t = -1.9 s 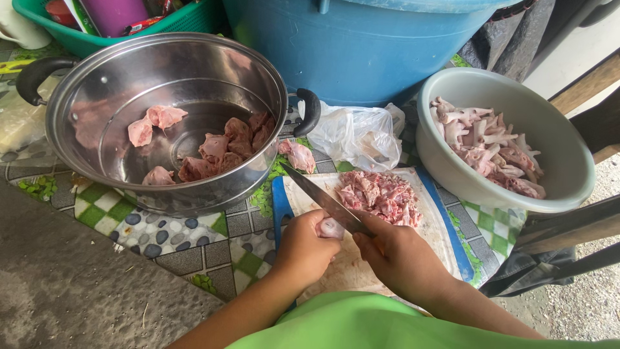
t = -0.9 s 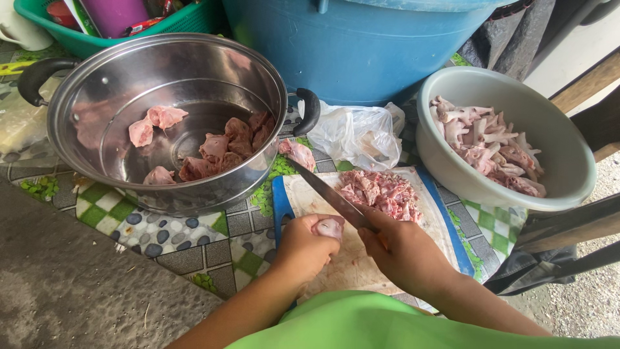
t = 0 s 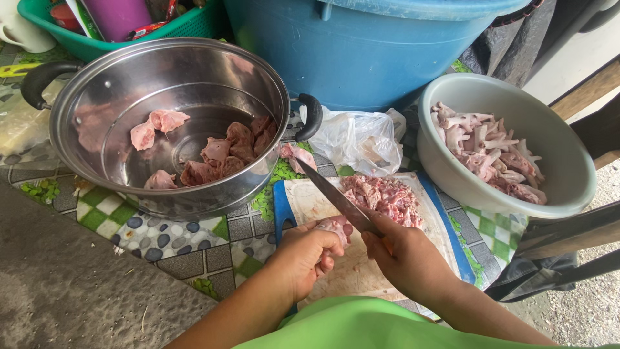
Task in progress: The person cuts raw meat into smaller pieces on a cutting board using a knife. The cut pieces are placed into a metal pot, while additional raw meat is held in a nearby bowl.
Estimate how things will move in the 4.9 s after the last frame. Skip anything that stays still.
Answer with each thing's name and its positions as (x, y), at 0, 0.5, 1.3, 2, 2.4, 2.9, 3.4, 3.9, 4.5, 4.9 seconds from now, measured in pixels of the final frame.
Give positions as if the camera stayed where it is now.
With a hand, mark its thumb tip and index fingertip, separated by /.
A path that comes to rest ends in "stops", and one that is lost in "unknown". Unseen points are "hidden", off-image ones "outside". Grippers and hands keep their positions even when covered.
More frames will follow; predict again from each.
knife with orange handle: (347, 207) (347, 206) (340, 209) (347, 203) (353, 203) (353, 235) (366, 260) stops
raw pink chicken piece: (333, 230) (331, 233) (330, 231) (333, 226) (333, 233) (335, 230) (353, 221) (406, 182) (404, 172) (362, 184)
left hand: (338, 247)/(343, 225) (336, 247)/(343, 230) (334, 247)/(340, 225) (323, 213)/(333, 221) (324, 222)/(337, 226) (319, 217)/(335, 224) (344, 210)/(354, 206) (409, 182)/(401, 184) (416, 181)/(409, 167) (369, 192)/(355, 170)
right hand: (365, 241)/(362, 224) (365, 236)/(364, 225) (363, 242)/(355, 214) (363, 237)/(363, 234) (370, 234)/(368, 227) (364, 257)/(358, 223) (376, 232)/(366, 202) (423, 192)/(411, 169) (415, 172)/(403, 158) (378, 187)/(367, 172)

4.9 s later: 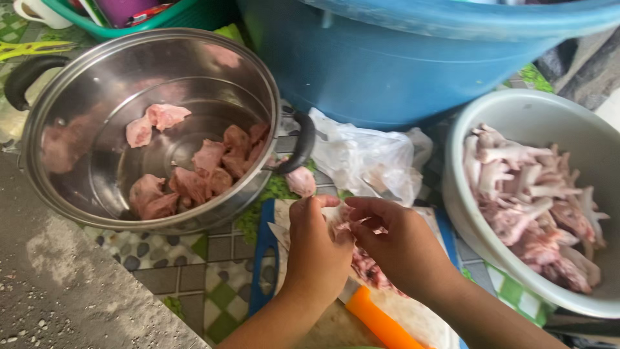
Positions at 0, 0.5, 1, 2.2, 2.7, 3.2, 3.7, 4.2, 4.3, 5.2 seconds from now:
knife with orange handle: (349, 293) (349, 293) (349, 293) (349, 293) (335, 266) (334, 262) (344, 262) (334, 252) (338, 253) (338, 270)
raw pink chicken piece: (338, 219) (313, 207) (290, 197) (299, 274) (303, 292) (312, 280) stops
left hand: (346, 230)/(332, 202) (319, 207)/(308, 187) (307, 202)/(292, 190) (291, 293)/(291, 264) (307, 306)/(303, 281) (309, 291)/(310, 264) (310, 293)/(306, 269) (312, 294)/(306, 270) (311, 291)/(306, 268) (311, 285)/(307, 265)
right hand: (355, 228)/(350, 203) (323, 210)/(324, 193) (296, 214)/(290, 188) (359, 276)/(356, 255) (355, 330)/(339, 289) (337, 323)/(340, 282) (345, 313)/(346, 281) (335, 310)/(341, 295) (337, 299)/(348, 299) (327, 324)/(344, 270)

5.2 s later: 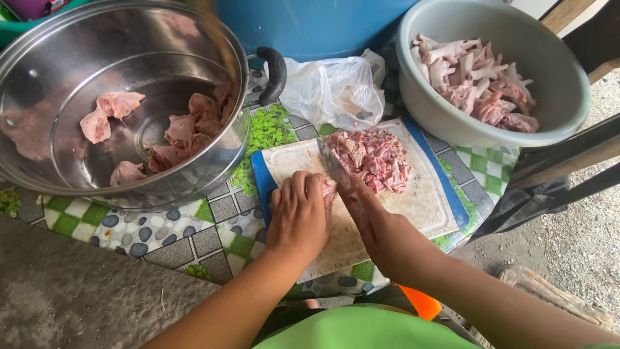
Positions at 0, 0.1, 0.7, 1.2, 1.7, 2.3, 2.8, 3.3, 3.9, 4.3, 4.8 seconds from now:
knife with orange handle: (346, 189) (344, 191) (336, 187) (346, 227) (334, 197) (342, 224) (335, 202) (356, 200) (361, 210) (346, 219) (353, 218)
raw pink chicken piece: (327, 190) (327, 191) (329, 191) (329, 195) (326, 186) (328, 191) (326, 186) (335, 189) (311, 201) (327, 185) hidden
left hand: (330, 196)/(322, 180) (328, 198)/(321, 180) (331, 199)/(324, 182) (332, 203)/(322, 187) (329, 192)/(316, 178) (332, 196)/(320, 183) (329, 189)/(317, 175) (341, 204)/(339, 172) (313, 206)/(308, 191) (335, 182)/(321, 177) (339, 171)/(321, 176)
right hand: (355, 217)/(356, 170) (362, 224)/(358, 177) (353, 221)/(341, 174) (365, 253)/(352, 213) (344, 246)/(331, 207) (346, 240)/(332, 200) (337, 226)/(340, 185) (359, 226)/(352, 194) (370, 231)/(367, 213) (354, 224)/(349, 199) (365, 231)/(367, 250)

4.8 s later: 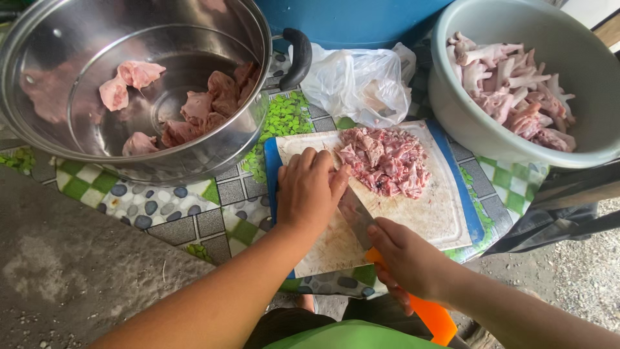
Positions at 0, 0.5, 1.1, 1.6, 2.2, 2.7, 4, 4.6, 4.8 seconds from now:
knife with orange handle: (357, 218) (348, 206) (354, 219) (344, 204) (350, 193) (341, 200) (345, 189) (373, 206) (373, 197)
raw pink chicken piece: hidden hidden hidden hidden (335, 196) (322, 209) (354, 228) (349, 213) (350, 207)
left hand: (348, 169)/(329, 171) (346, 167)/(332, 170) (337, 161)/(329, 164) (338, 162)/(327, 167) (335, 213)/(340, 183) (325, 220)/(330, 199) (342, 225)/(356, 208) (350, 218)/(347, 205) (349, 214)/(347, 194)
right hand: (369, 232)/(369, 252) (346, 214)/(346, 235) (353, 228)/(355, 252) (340, 214)/(336, 224) (357, 226)/(369, 214) (352, 234)/(360, 228) (372, 218)/(373, 213) (391, 229)/(399, 230) (387, 219)/(396, 225)

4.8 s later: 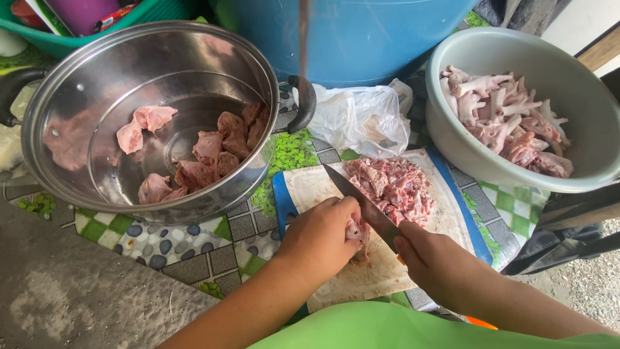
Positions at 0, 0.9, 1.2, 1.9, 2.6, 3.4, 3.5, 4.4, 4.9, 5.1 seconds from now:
knife with orange handle: (378, 221) (379, 222) (382, 223) (366, 235) (360, 228) (356, 225) (342, 203) (370, 214) (372, 197) (368, 191)
raw pink chicken piece: (356, 233) (352, 214) (357, 206) (347, 200) (347, 201) (344, 203) (345, 200) (347, 211) (342, 208) (334, 210)
left hand: (356, 240)/(353, 220) (367, 232)/(340, 196) (352, 221)/(348, 193) (352, 203)/(338, 190) (351, 200)/(334, 188) (350, 201)/(333, 193) (347, 199)/(334, 190) (337, 234)/(354, 202) (341, 220)/(349, 195) (330, 222)/(338, 199)
right hand: (393, 243)/(402, 249) (390, 243)/(398, 260) (391, 235)/(399, 255) (367, 243)/(363, 259) (367, 244)/(376, 251) (366, 247)/(374, 242) (352, 231)/(360, 224) (378, 231)/(372, 236) (378, 235)/(383, 206) (380, 232)/(381, 183)

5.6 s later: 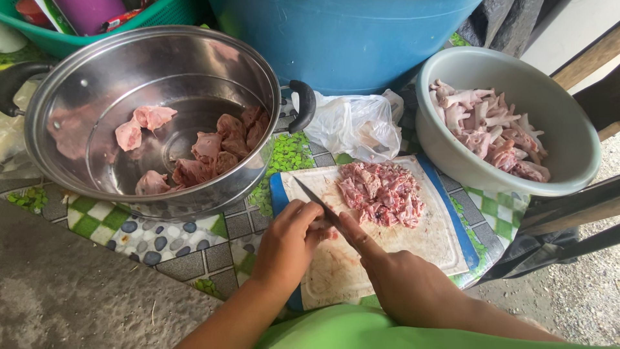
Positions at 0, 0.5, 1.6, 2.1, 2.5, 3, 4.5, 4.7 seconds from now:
knife with orange handle: (335, 221) (353, 217) (372, 234) (363, 238) (351, 220) (358, 235) stops
raw pink chicken piece: (325, 228) (332, 221) (342, 212) (344, 206) (346, 201) hidden hidden (342, 217)
left hand: (329, 231)/(322, 214) (326, 222)/(323, 209) (339, 230)/(326, 212) (355, 209)/(336, 197) (352, 200)/(336, 192) (343, 188)/(332, 187) (333, 226)/(353, 204) (332, 233)/(343, 205)
right hand: (372, 271)/(347, 208) (368, 249)/(346, 201) (389, 246)/(375, 220) (374, 246)/(365, 216) (359, 227)/(354, 206) (363, 250)/(359, 226) (368, 250)/(377, 236) (366, 255)/(364, 230)

